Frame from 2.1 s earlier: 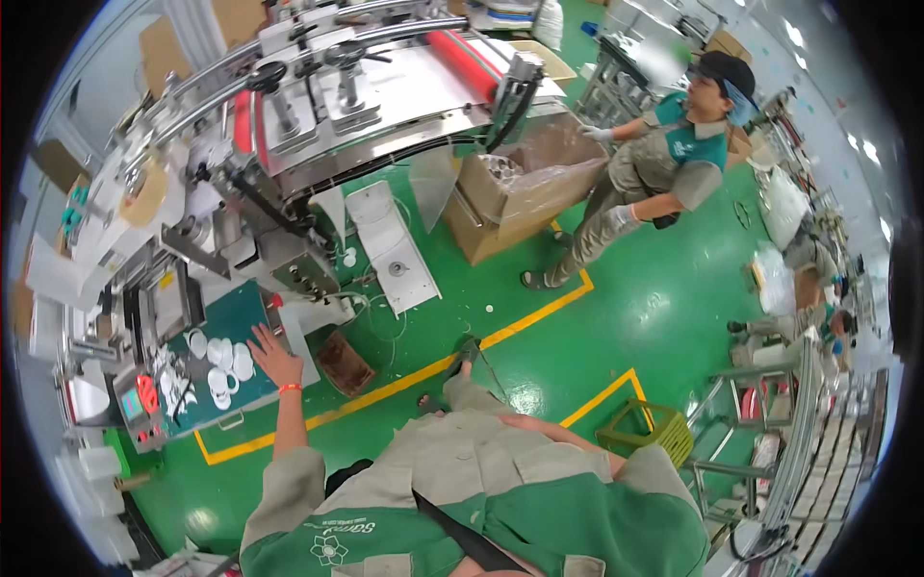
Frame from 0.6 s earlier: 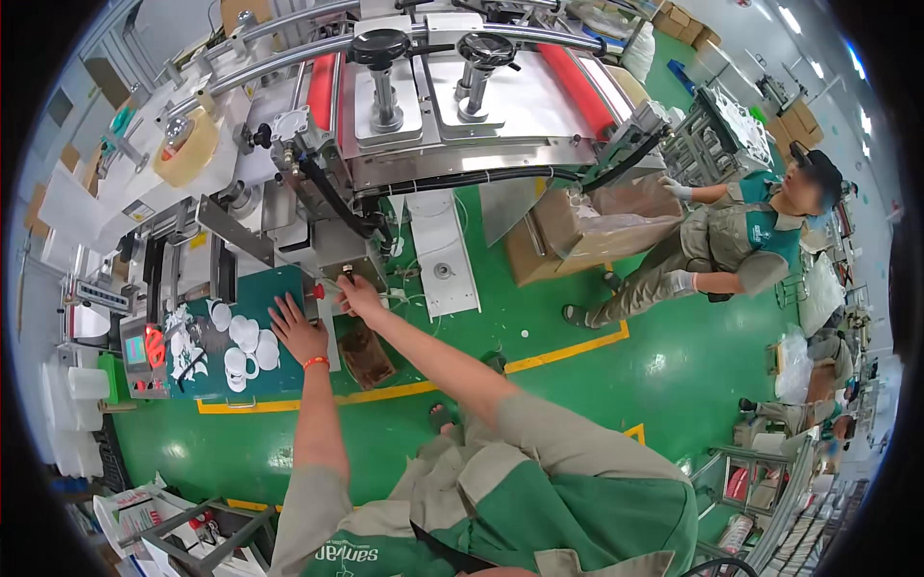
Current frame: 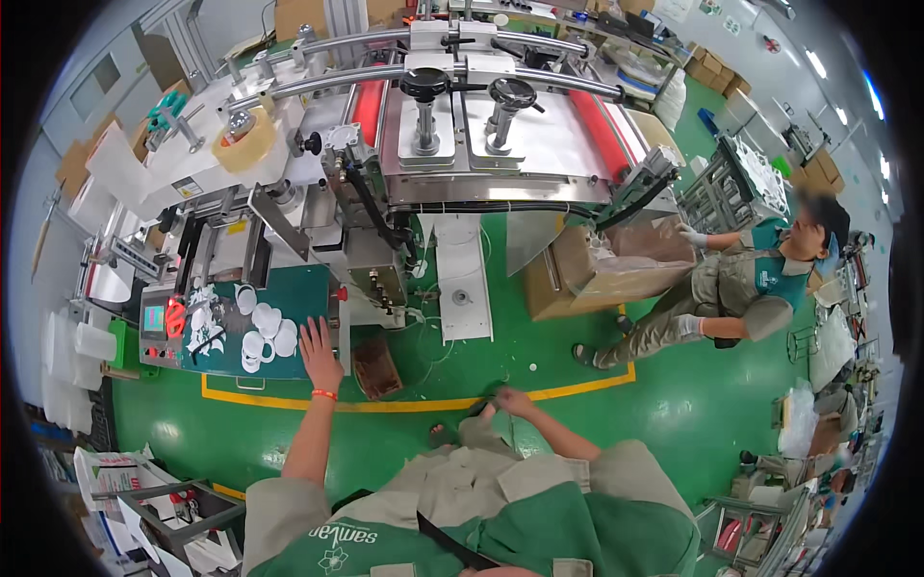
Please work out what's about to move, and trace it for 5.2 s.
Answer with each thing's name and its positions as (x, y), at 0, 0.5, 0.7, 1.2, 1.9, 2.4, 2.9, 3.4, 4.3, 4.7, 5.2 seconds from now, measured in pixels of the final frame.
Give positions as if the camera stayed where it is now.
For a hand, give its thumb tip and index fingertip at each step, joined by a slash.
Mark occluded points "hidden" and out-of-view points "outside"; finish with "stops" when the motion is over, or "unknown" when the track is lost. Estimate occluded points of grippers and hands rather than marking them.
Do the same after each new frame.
left hand: (338, 355)/(321, 316) (342, 346)/(330, 309) (328, 344)/(316, 312) (317, 330)/(311, 323) (331, 314)/(310, 292) (333, 312)/(305, 285) (329, 321)/(306, 289) stops
right hand: (500, 401)/(504, 390) (574, 467)/(575, 465) (531, 448)/(531, 441) (556, 487)/(556, 487) (566, 444)/(565, 436) (590, 418)/(600, 396) (619, 357)/(642, 341) (614, 371)/(634, 352) (522, 419)/(522, 412) (537, 434)/(537, 428) (528, 436)/(529, 429)

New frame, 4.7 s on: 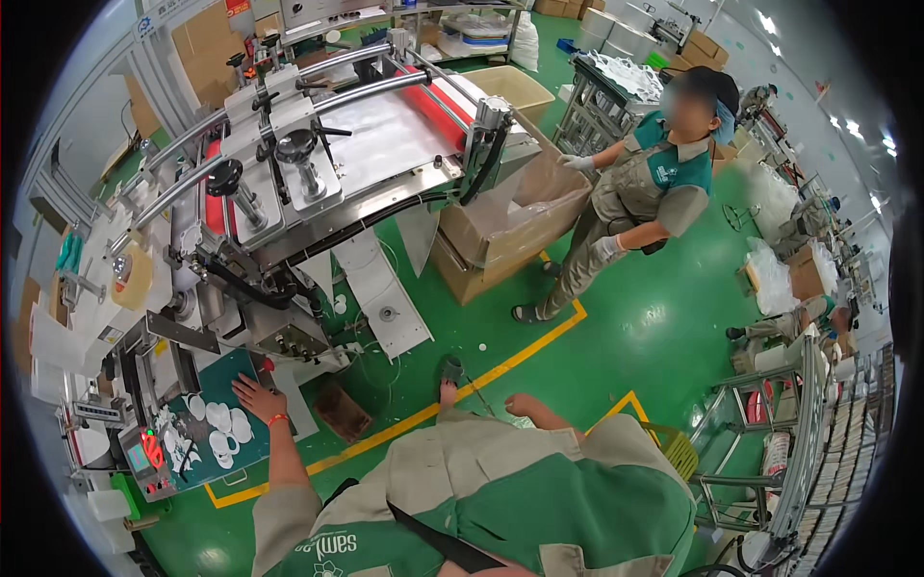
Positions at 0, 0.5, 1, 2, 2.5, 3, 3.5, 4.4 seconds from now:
left hand: (270, 392)/(237, 374) (269, 392)/(238, 373) (266, 404)/(237, 384) (270, 419)/(236, 405) (265, 423)/(236, 410) (272, 426)/(236, 414) (298, 377)/(291, 376) (320, 373)/(318, 368)
right hand: (504, 410)/(504, 405) (496, 416)/(495, 409) (534, 268)/(532, 261) (451, 73)/(450, 59) (519, 189)/(502, 185) (494, 157)/(486, 139) (458, 291)/(442, 287) (448, 287)/(435, 285)

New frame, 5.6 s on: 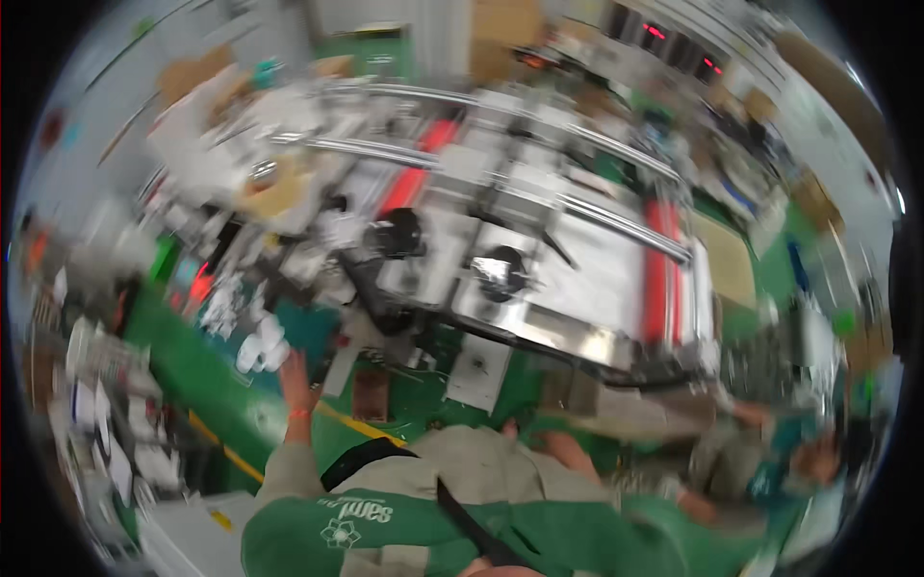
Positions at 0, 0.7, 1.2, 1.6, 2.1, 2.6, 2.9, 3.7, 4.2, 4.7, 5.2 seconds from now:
left hand: (317, 384)/(302, 351) (351, 440)/(348, 417) (321, 483)/(321, 473) (358, 485)/(362, 477) (301, 520)/(303, 510) (202, 443)/(203, 433) (186, 380)/(188, 370) (199, 289)/(200, 276) (195, 289)/(198, 278) (193, 286)/(193, 274) (182, 311)/(185, 293)
right hand: (531, 444)/(531, 433) (500, 454)/(498, 435) (495, 487)/(498, 472) (489, 547)/(495, 534) (434, 531)/(441, 516) (370, 335)/(387, 341) (368, 347)/(394, 356) (375, 374)/(400, 388) (367, 371)/(391, 385) stops

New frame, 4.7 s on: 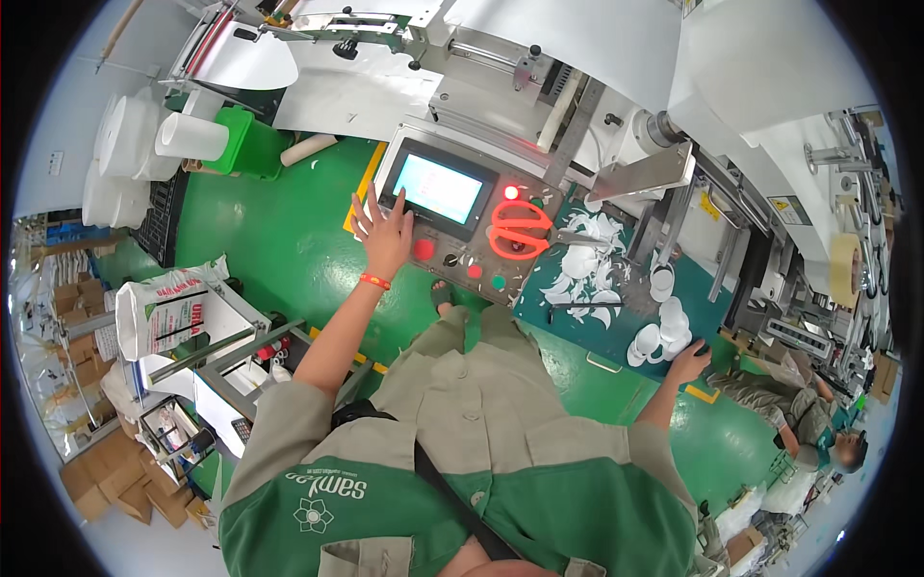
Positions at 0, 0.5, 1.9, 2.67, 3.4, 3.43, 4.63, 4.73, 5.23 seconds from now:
left hand: (409, 216)/(403, 192) (438, 287)/(445, 253) (425, 300)/(446, 272) (434, 315)/(453, 283) (431, 316)/(446, 285) (429, 316)/(444, 284) (451, 313)/(479, 296) (444, 312)/(468, 294) (453, 224)/(462, 197)
right hand: (703, 338)/(710, 348) (698, 337)/(703, 342) (697, 321)/(690, 322) (700, 322)/(693, 327) (701, 323)/(692, 327) (701, 323)/(692, 327) (699, 319)/(698, 325) (701, 326)/(700, 330) (709, 331)/(706, 334)

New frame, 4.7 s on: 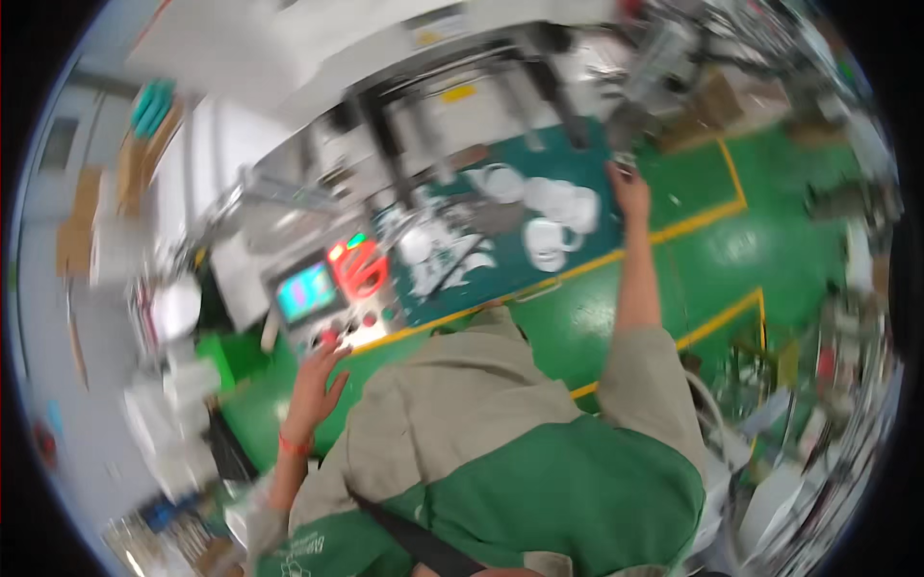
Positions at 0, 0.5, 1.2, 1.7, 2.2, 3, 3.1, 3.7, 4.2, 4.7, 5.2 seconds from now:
left hand: (344, 375)/(346, 351) (335, 307)/(321, 287) (341, 350)/(315, 334) (368, 363)/(319, 343) (357, 481)/(364, 485) (372, 511)/(379, 501) (370, 510)/(374, 495) (375, 504)/(378, 482) (378, 497)/(381, 476) (374, 476)/(373, 459) (472, 548)/(488, 548)
right hand: (609, 167)/(621, 170) (619, 163)/(627, 167) (626, 162)/(636, 162) (565, 195)/(570, 177) (455, 294)/(442, 283) (432, 289)/(423, 289) (433, 289)/(424, 289) (439, 281)/(432, 282) (436, 283)/(429, 284) (420, 290)/(410, 294) (323, 397)/(321, 402)

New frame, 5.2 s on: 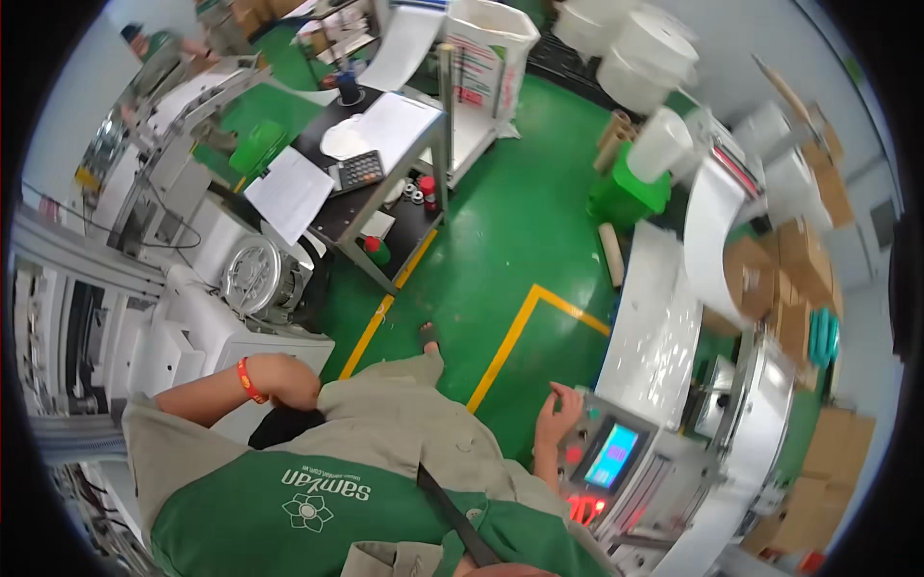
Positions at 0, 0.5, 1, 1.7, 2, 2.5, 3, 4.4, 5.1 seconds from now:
left hand: (307, 405)/(295, 407) (299, 356)/(294, 374) (355, 250)/(354, 253) (438, 227)/(435, 246) (436, 344)/(432, 357) (478, 436)/(475, 440) (471, 366)/(478, 362) (540, 390)/(535, 392) (318, 225)/(306, 213)
right hand: (554, 394)/(553, 389) (426, 229)/(418, 223) (371, 84)/(364, 70) (358, 92)/(353, 89) (326, 109)/(319, 103) (303, 235)/(298, 238) (405, 269)/(397, 272) (496, 237)/(502, 242) (497, 225)/(497, 228)

